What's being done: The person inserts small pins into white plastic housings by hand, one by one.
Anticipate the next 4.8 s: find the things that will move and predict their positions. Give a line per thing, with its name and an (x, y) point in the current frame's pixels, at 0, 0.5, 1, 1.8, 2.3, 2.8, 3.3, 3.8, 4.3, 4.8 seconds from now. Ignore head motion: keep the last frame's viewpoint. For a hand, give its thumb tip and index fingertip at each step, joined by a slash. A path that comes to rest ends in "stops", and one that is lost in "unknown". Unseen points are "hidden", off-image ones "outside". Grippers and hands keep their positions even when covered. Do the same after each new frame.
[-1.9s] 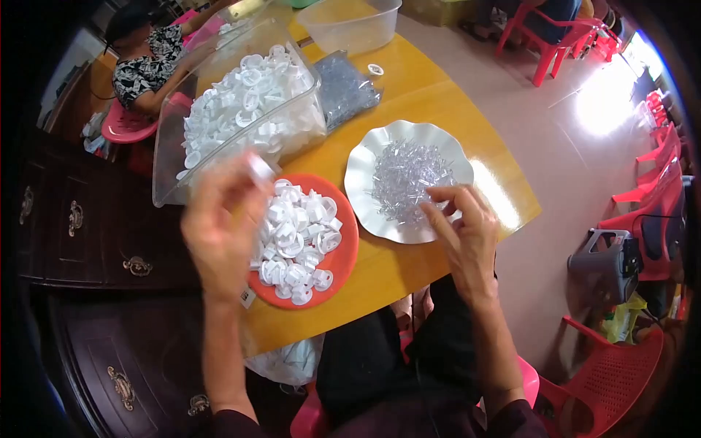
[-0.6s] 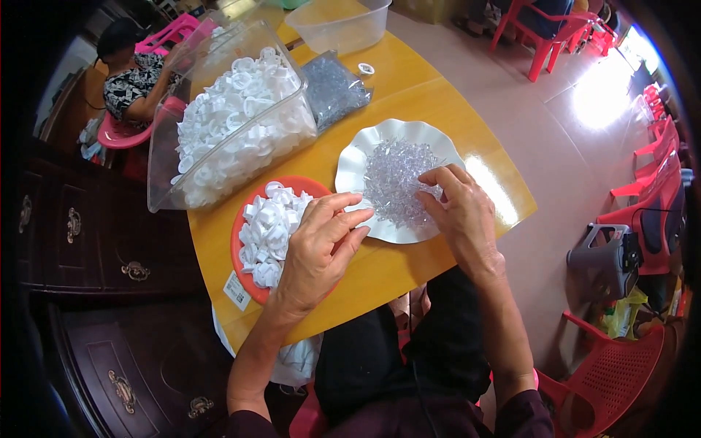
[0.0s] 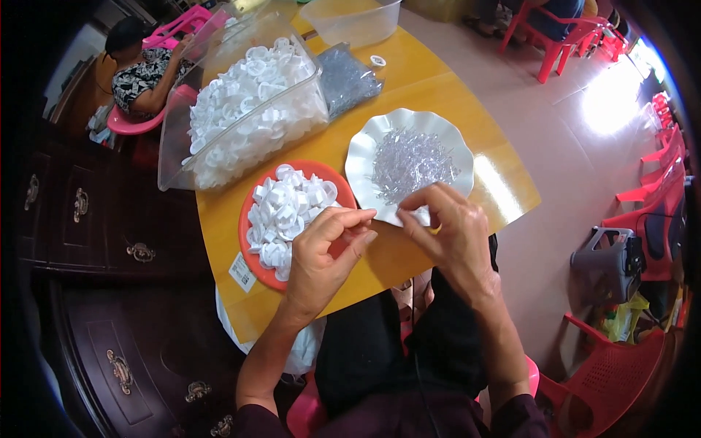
white plastic housing: hidden hidden hidden (337, 271) (343, 272) (341, 268) (343, 272) (344, 274) (350, 279) (356, 281)
small metal pin: hidden (351, 290) (356, 276) (349, 286) (355, 276) (357, 273) (356, 277) (357, 279) (361, 281) (366, 282)
left hand: (369, 237)/(371, 214) (343, 298)/(341, 291) (284, 238)/(277, 224) (325, 276)/(327, 259) (339, 289)/(341, 255) (337, 283)/(337, 241) (339, 285)/(340, 243) (338, 288)/(342, 247) (349, 294)/(350, 251) (355, 298)/(351, 262)
right hand: (408, 213)/(415, 208) (355, 298)/(355, 287) (363, 276)/(361, 273) (356, 292)/(358, 280) (364, 279)/(363, 273) (366, 276)/(365, 274) (365, 280)/(365, 273) (365, 283)/(364, 273) (364, 286)/(364, 277) (372, 283)/(375, 282)

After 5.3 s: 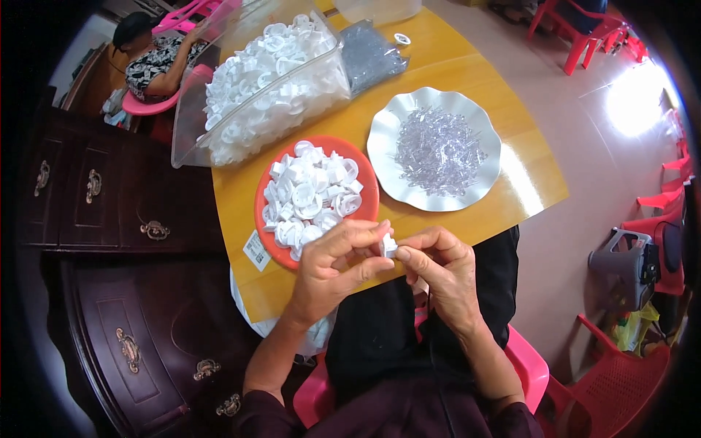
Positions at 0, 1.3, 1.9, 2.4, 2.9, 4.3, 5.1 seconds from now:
white plastic housing: hidden hidden (353, 206) (355, 225) (374, 261) (368, 270) (357, 276)
small metal pin: hidden hidden hidden hidden hidden (375, 253) (367, 269)
left hand: (385, 266)/(387, 225) (343, 214)/(348, 192) (350, 210)/(347, 204) (352, 236)/(350, 226) (370, 269)/(369, 259) (357, 273)/(357, 254) (360, 285)/(354, 267)
right hand: (400, 254)/(399, 249) (452, 188)/(456, 185) (450, 199)/(454, 193) (447, 218)/(449, 198) (447, 216)/(451, 203) (386, 249)/(378, 246) (376, 274)/(377, 266)

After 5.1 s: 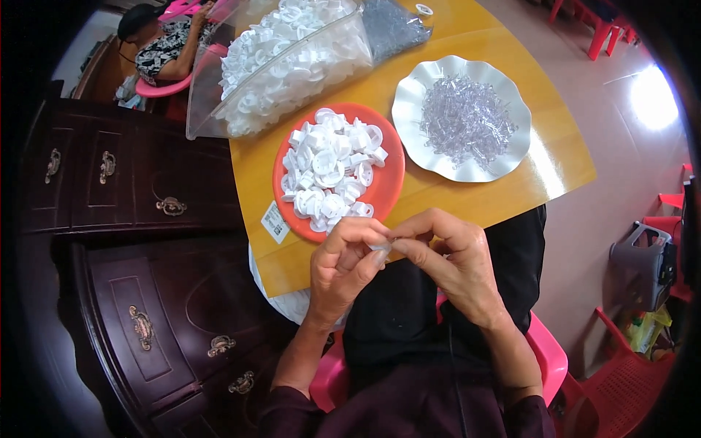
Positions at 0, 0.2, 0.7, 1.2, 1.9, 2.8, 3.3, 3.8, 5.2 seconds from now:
white plastic housing: (380, 249) (379, 245) (387, 239) (388, 240) (393, 240) (394, 244) (393, 248) (391, 250) (400, 255)
small metal pin: (391, 241) (399, 245) (404, 246) (402, 247) (407, 247) (408, 250) (406, 253) (404, 253) (411, 256)
left hand: (383, 258)/(378, 238) (385, 261)/(368, 223) (380, 257)/(384, 226) (380, 256)/(385, 220) (384, 255)/(388, 214) (389, 259)/(391, 220) (388, 260)/(391, 223) (382, 258)/(389, 224) (398, 277)/(397, 232)
right hand: (401, 246)/(402, 238) (408, 246)/(408, 239) (408, 254)/(411, 244) (406, 252)/(409, 242) (413, 250)/(414, 241) (415, 255)/(416, 245) (414, 255)/(414, 248) (414, 257)/(413, 250) (419, 258)/(417, 255)

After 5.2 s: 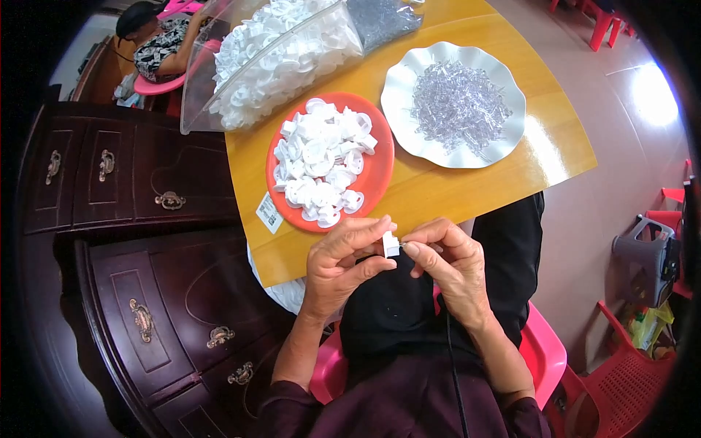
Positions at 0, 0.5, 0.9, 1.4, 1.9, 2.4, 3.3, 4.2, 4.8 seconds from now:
white plastic housing: (391, 244) (394, 214) hidden hidden hidden hidden hidden hidden hidden
small metal pin: (402, 245) (408, 215) hidden hidden hidden hidden hidden hidden hidden
white plastic housing: hidden hidden hidden hidden (369, 147) (376, 217) (373, 224) (380, 221) (377, 220)
small metal pin: hidden hidden hidden hidden hidden (418, 198) (397, 219) (398, 238) (395, 226)
left hand: (390, 267)/(386, 220) (390, 228)/(389, 183) (248, 48)/(233, 26) (361, 160)/(368, 139) (358, 156)/(362, 143) (366, 220)/(369, 200) (370, 228)/(373, 209) (377, 233)/(380, 193) (368, 230)/(375, 191)
right hand: (410, 247)/(408, 244) (418, 223)/(422, 211) (453, 179)/(454, 155) (460, 172)/(461, 163) (476, 179)/(472, 163) (432, 199)/(433, 185) (405, 228)/(406, 220) (403, 244)/(402, 235) (398, 234)/(404, 222)

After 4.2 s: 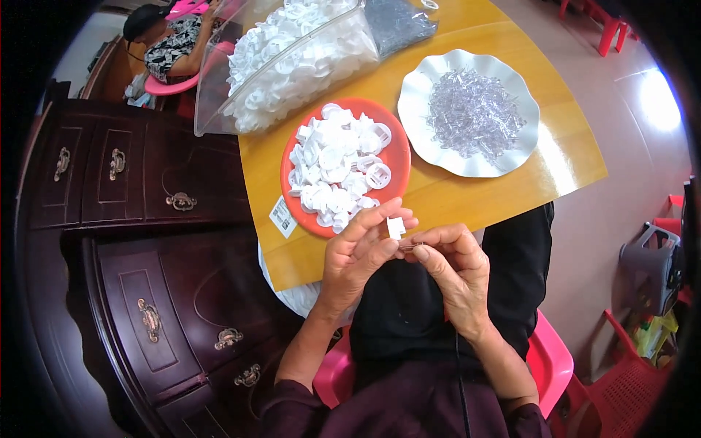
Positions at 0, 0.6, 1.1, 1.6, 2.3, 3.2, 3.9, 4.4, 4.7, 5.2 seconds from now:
white plastic housing: (395, 228) (393, 227) (391, 224) (392, 229) (398, 236) (411, 239) (263, 41) hidden hidden hidden
left hand: (392, 239)/(396, 199) (384, 236)/(391, 198) (374, 230)/(389, 196) (375, 235)/(393, 202) (390, 245)/(397, 210) (407, 255)/(409, 215) (271, 51)/(257, 24) (384, 151)/(391, 120) (408, 193)/(419, 168) (413, 240)/(427, 236)
right hand: (418, 250)/(417, 242) (414, 241)/(420, 229) (411, 240)/(417, 230) (412, 244)/(417, 232) (418, 247)/(419, 236) (424, 246)/(426, 243) (497, 191)/(499, 166) (501, 183)/(501, 175) (486, 199)/(490, 190) (441, 229)/(431, 228)

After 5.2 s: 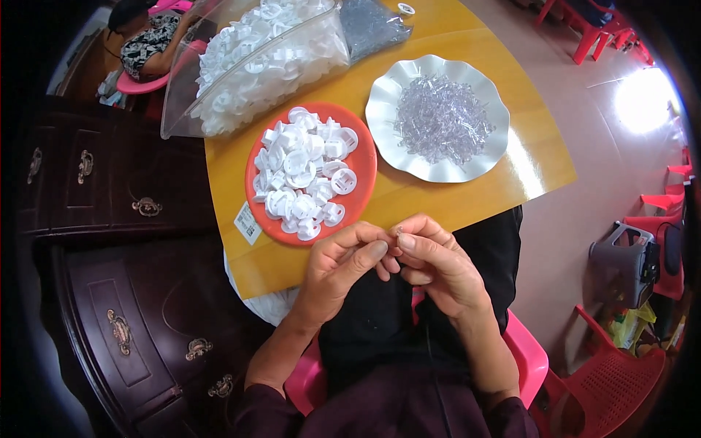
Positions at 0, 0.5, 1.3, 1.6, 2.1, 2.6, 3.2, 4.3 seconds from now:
white plastic housing: (344, 182) (344, 182) (344, 182) (345, 180) (360, 234) (357, 232) (362, 236) (362, 240)
small metal pin: (394, 235) (390, 246) (396, 235) (399, 238) (372, 249) (369, 252) (380, 244) (379, 247)
left hand: (380, 246)/(394, 242) (382, 259)/(381, 251) (347, 208)/(339, 197) (337, 190)/(331, 180) (348, 241)/(348, 223) (345, 242)/(346, 215) (354, 252)/(354, 217) (354, 258)/(356, 223)
right hand: (409, 235)/(397, 234) (396, 252)/(390, 243) (405, 241)/(409, 238) (406, 239)/(409, 240) (382, 256)/(386, 245) (381, 258)/(384, 248) (384, 252)/(391, 244) (383, 256)/(390, 248)

